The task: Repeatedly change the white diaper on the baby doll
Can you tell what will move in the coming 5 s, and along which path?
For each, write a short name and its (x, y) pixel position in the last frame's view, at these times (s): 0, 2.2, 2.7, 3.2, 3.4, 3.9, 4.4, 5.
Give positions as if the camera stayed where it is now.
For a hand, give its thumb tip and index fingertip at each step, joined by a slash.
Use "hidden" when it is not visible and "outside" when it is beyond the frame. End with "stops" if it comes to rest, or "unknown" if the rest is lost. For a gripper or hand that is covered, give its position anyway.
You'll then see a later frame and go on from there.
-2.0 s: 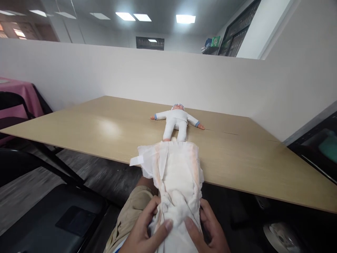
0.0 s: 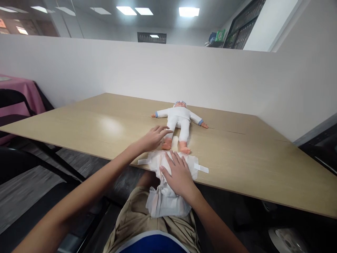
baby doll in white outfit: (179, 118) (173, 103) (177, 109) (178, 116) (178, 117) (178, 117) (178, 117) (178, 126)
white diaper: (170, 181) hidden hidden (175, 131) stops
left hand: (159, 141)/(169, 135) (189, 113)/(191, 109) (187, 124)/(189, 119) (169, 132)/(171, 127) (162, 137)/(167, 132) (159, 139)/(166, 135) (156, 136)/(166, 137) (166, 139)/(167, 137)

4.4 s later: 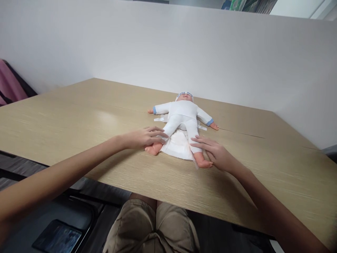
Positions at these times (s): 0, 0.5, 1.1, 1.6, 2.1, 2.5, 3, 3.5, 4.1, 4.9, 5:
baby doll in white outfit: (183, 117) (182, 126) stops
white diaper: (179, 140) (179, 137) (185, 118) (183, 133) (184, 136) (182, 137) stops
left hand: (153, 142)/(166, 145) (166, 147)/(167, 144) (183, 100)/(177, 104) (179, 115)/(174, 120) (192, 116)/(191, 116) (200, 137)/(197, 125) (199, 137)/(196, 125) (197, 130)/(199, 116) (160, 129)/(155, 128) (177, 115)/(175, 123) (176, 111)/(175, 119)
right hand: (204, 147)/(191, 146) (192, 153)/(186, 146) (193, 103)/(192, 111) (195, 119)/(194, 126) (204, 140)/(209, 142) (204, 140)/(210, 146) (193, 121)/(198, 128) (196, 136)/(191, 124) (179, 120)/(179, 118) (171, 121)/(171, 112) (174, 118)/(171, 112)

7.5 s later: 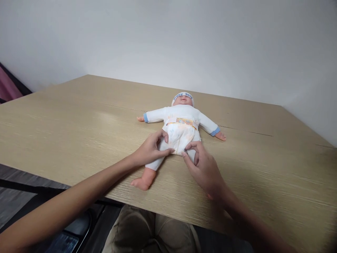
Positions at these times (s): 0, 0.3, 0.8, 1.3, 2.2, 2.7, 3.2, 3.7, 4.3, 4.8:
baby doll in white outfit: (181, 125) (181, 125) (181, 125) (181, 125) (181, 125) (181, 125) (182, 126) (183, 130) outside outside
white diaper: (180, 138) (180, 138) (179, 137) (180, 138) (180, 138) (181, 139) (182, 139) (186, 142) hidden outside
left hand: (173, 150)/(166, 141) (173, 148)/(162, 136) (174, 144)/(173, 144) (173, 143)/(171, 142) (170, 140)/(169, 141) (169, 142)/(170, 140) (163, 118)/(159, 111) (167, 119)/(161, 113) outside outside
right hand: (185, 152)/(188, 150) (188, 151)/(194, 147) (185, 151)/(186, 155) (185, 150)/(187, 154) (188, 148)/(191, 152) (192, 150)/(192, 149) (203, 120)/(207, 114) (201, 124)/(204, 121) outside/(226, 215) outside

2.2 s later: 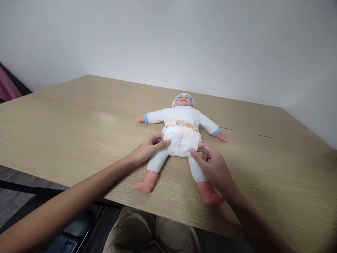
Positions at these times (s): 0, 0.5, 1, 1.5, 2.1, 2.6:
baby doll in white outfit: (182, 126) (182, 126) (183, 127) (184, 131) outside outside
white diaper: (181, 139) (182, 140) (183, 140) (187, 143) hidden outside
left hand: (172, 141)/(170, 142) (170, 143)/(171, 142) (164, 118)/(160, 112) (167, 120)/(162, 114) outside outside
right hand: (190, 149)/(192, 153) (193, 152)/(193, 150) (204, 121)/(208, 115) (202, 125)/(204, 122) outside/(229, 217) outside

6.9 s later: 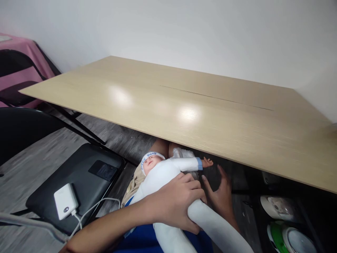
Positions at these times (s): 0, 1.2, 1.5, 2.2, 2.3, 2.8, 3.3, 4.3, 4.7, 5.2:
baby doll in white outfit: (171, 195) (164, 215) (174, 219) (198, 163) (197, 157) (190, 123) (195, 101) (197, 88) (197, 85) (197, 85)
white diaper: (183, 153) (183, 153) (183, 153) (183, 153) (183, 153) (183, 153) (183, 153) (183, 153) (183, 153) (189, 178)
left hand: (200, 234)/(202, 204) (129, 190)/(133, 179) (144, 209)/(143, 177) (172, 138)/(174, 128) (172, 132)/(174, 124) (171, 110)/(163, 107) (177, 93)/(171, 90) (173, 86)/(170, 80) (176, 90)/(176, 86) (177, 162)/(174, 169)

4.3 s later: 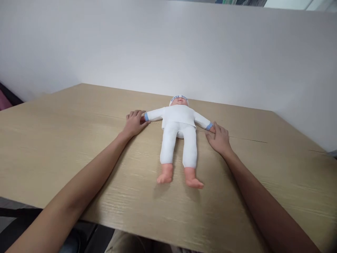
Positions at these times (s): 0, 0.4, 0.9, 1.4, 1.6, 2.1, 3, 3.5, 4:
white diaper: outside outside outside outside outside outside outside outside (171, 232)
left hand: (150, 121)/(146, 113) (143, 154)/(144, 142) outside outside outside outside (133, 236)/(144, 221) (169, 171)/(197, 178) (195, 162)/(204, 163)
right hand: (207, 132)/(213, 122) (219, 184)/(221, 168) outside unknown

